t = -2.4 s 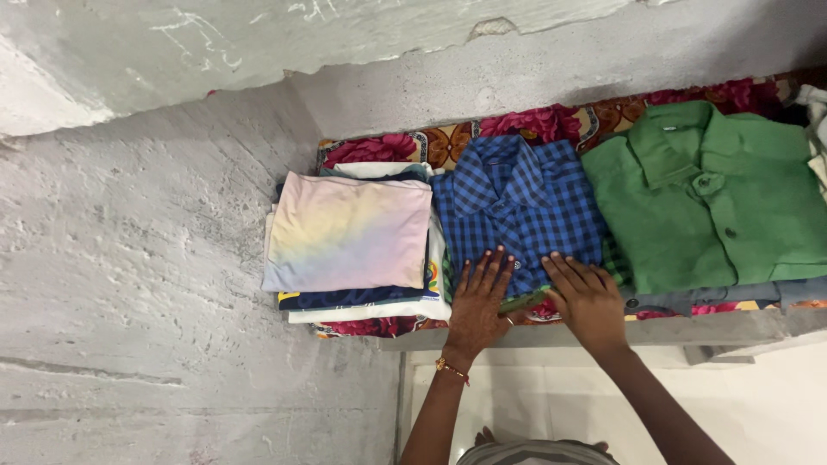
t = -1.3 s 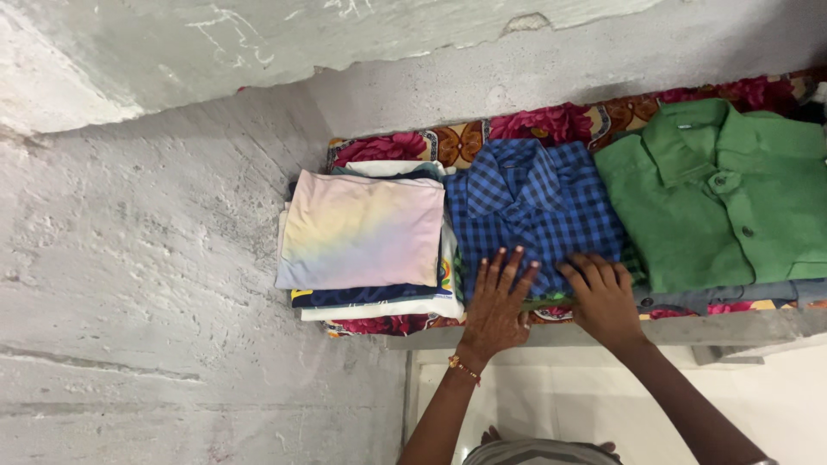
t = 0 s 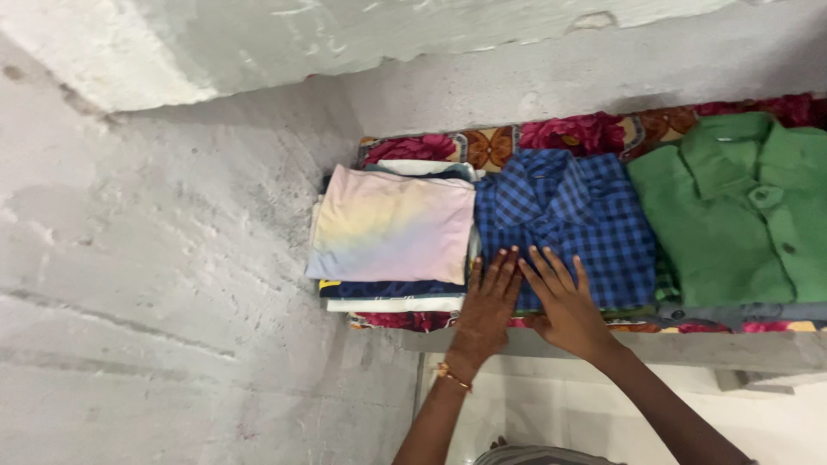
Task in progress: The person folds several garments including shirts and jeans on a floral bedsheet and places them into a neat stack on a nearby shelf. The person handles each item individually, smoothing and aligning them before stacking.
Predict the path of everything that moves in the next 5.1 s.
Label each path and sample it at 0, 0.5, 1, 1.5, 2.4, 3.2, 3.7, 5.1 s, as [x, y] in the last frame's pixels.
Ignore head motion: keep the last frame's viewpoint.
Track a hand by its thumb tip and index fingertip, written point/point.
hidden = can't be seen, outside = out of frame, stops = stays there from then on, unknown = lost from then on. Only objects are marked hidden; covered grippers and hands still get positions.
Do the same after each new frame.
pastel tie-dye folded shirt: [394, 226] [394, 226] [388, 224] [391, 235] [382, 218] [384, 212] [370, 206] [388, 220]
left hand: [499, 316]/[514, 271] [453, 315]/[433, 282] [416, 294]/[414, 249] [398, 293]/[403, 242] [429, 278]/[403, 235] [426, 276]/[418, 264] [405, 250]/[392, 237] [419, 254]/[403, 243]
right hand: [527, 319]/[523, 260] [492, 305]/[478, 257] [452, 274]/[412, 245] [456, 284]/[418, 259] [442, 249]/[412, 231] [463, 260]/[422, 232] [439, 225]/[422, 200] [440, 253]/[432, 202]

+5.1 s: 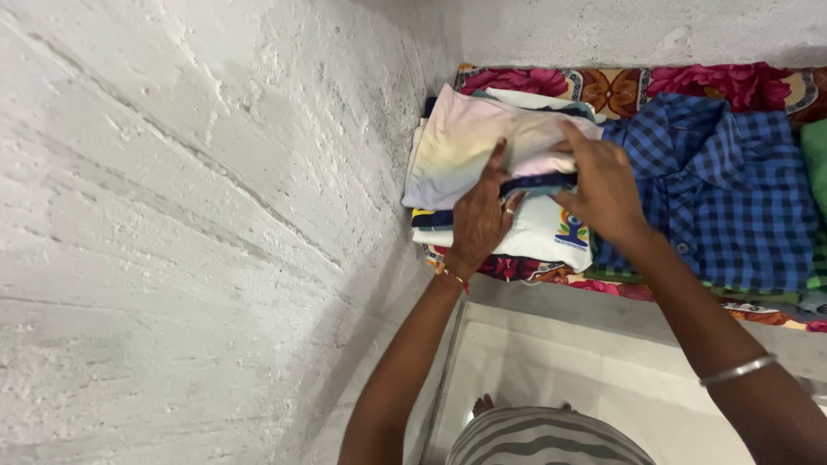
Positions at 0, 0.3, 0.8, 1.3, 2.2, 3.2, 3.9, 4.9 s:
pastel tie-dye folded shirt: [498, 149] [510, 153] [514, 156] [503, 140] [514, 145] [514, 132] [516, 129] [516, 137]
left hand: [524, 191]/[509, 175] [504, 228]/[519, 187] [536, 246]/[542, 190] [510, 199]/[539, 168] [492, 223]/[522, 175] [481, 202]/[521, 164] [492, 218]/[519, 166] [473, 244]/[495, 187]
right hand: [548, 194]/[559, 134] [569, 231]/[558, 198] [565, 252]/[568, 221] [550, 232]/[552, 219] [594, 240]/[568, 206] [561, 221]/[531, 183] [536, 231]/[531, 178] [546, 256]/[527, 207]

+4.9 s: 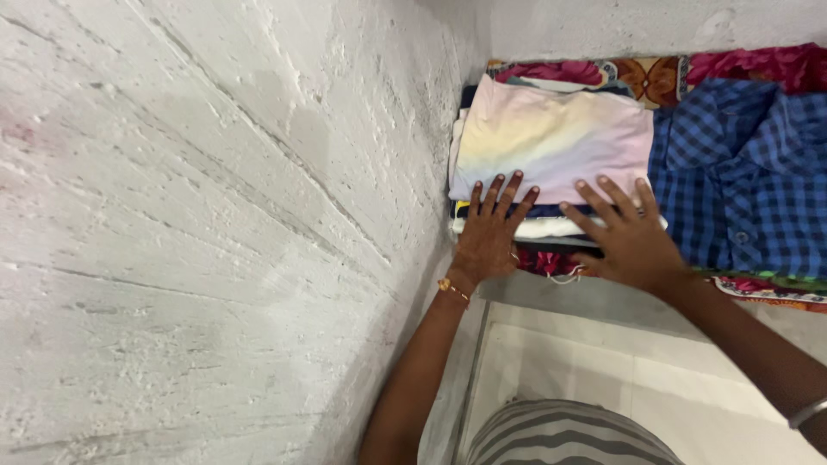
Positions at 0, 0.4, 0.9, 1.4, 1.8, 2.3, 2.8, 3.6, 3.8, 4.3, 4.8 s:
pastel tie-dye folded shirt: [552, 142] [554, 134] [560, 147] [565, 155] [565, 155] [565, 155] [565, 155] [565, 155] [570, 143] [576, 135] [571, 141]
blue checked shirt: [749, 178] [749, 178] [749, 178] [749, 178] [749, 178] [785, 199] [815, 174] [818, 184] stops
left hand: [508, 249]/[532, 192] [500, 227]/[533, 177] [577, 187]/[555, 127] [603, 176]/[578, 130] [604, 184]/[572, 145] [718, 279]/[710, 230] [692, 243]/[728, 196] [632, 235]/[639, 169] [625, 208]/[631, 157] [610, 208]/[627, 146] [593, 240]/[631, 162]
right hand: [584, 261]/[565, 212] [590, 240]/[567, 185] [567, 198]/[575, 150] [592, 219]/[614, 172] [685, 272]/[707, 218] [742, 273]/[728, 230] [786, 235]/[761, 204] [654, 230]/[651, 179] [645, 201]/[637, 163] [634, 201]/[639, 149] [609, 258]/[613, 198]

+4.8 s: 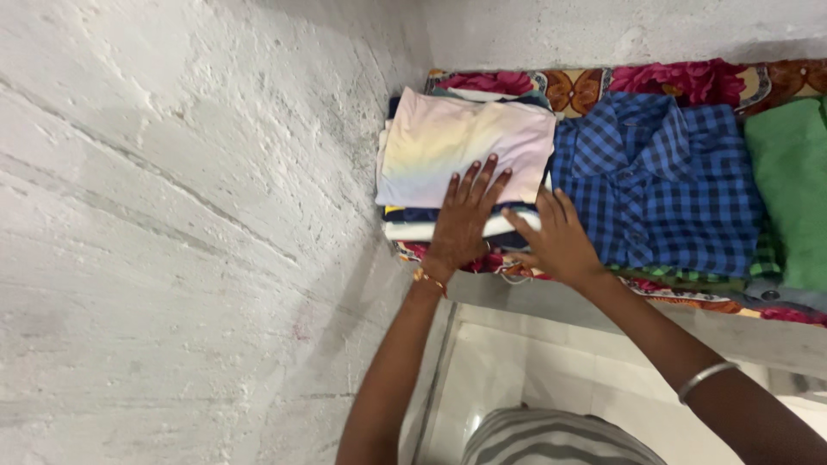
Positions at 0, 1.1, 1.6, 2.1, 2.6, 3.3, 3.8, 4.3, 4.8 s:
left hand: [490, 241]/[507, 170] [515, 202]/[501, 160] [492, 165]/[461, 132] [485, 150]/[457, 126] [533, 175]/[518, 140] [600, 261]/[627, 205] [589, 237]/[611, 203] [582, 266]/[609, 221] [633, 255]/[633, 223]
right hand: [506, 257]/[502, 202] [525, 233]/[538, 193] [484, 186]/[499, 142] [506, 183]/[540, 161] [540, 166]/[530, 154] [611, 265]/[611, 225] [631, 264]/[643, 206] [661, 276]/[652, 219] [643, 250]/[646, 227]

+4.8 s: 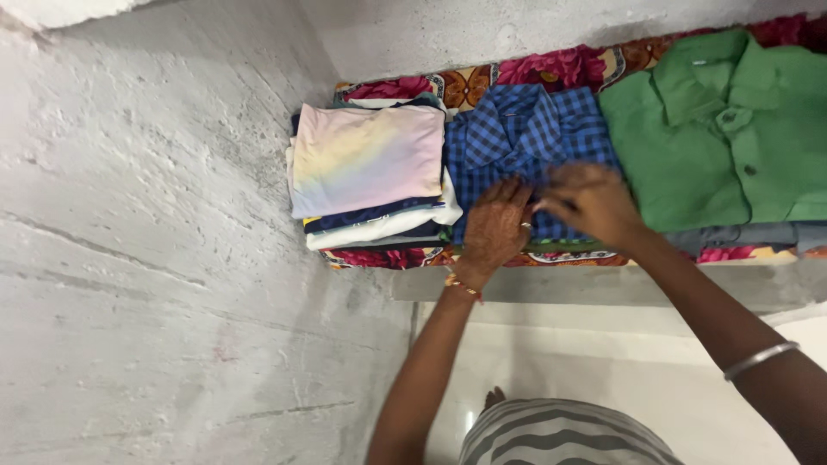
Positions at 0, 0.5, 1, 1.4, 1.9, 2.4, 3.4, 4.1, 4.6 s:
green collared shirt: [721, 136] [721, 136] [721, 136] [721, 136] [745, 119] [749, 123] [740, 124] [748, 115] [744, 125]
left hand: [529, 223]/[523, 194] [546, 190]/[519, 145] [559, 177]/[521, 134] [739, 236]/[730, 146] [690, 190]/[701, 170] [685, 193]/[698, 170] [693, 199]/[709, 161] [680, 232]/[712, 164] [745, 198]/[737, 154]
right hand: [539, 217]/[541, 196] [543, 182]/[569, 132] [568, 221]/[578, 181] [720, 204]/[712, 159] [747, 173]/[729, 157] [776, 184]/[758, 152] [741, 196]/[738, 157] [734, 210]/[744, 164] [750, 142]/[781, 100]

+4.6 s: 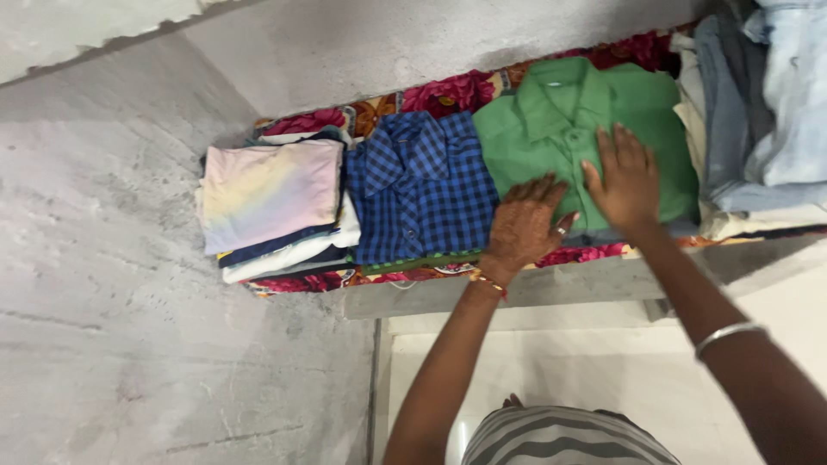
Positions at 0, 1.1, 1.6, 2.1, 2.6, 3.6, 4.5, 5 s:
light blue folded jeans: [795, 93] [795, 93] [795, 93] [795, 93] [795, 93] outside outside outside
left hand: [577, 214]/[566, 176] [560, 162]/[526, 130] [562, 133]/[535, 98] [597, 147]/[574, 103] [591, 168]/[592, 114] [823, 147]/outside [798, 184]/outside [808, 191]/outside
right hand: [585, 162]/[602, 125] [601, 102]/[620, 76] [589, 104]/[595, 81] [603, 132]/[631, 98] [599, 162]/[616, 129] outside [792, 186]/outside [793, 204]/outside

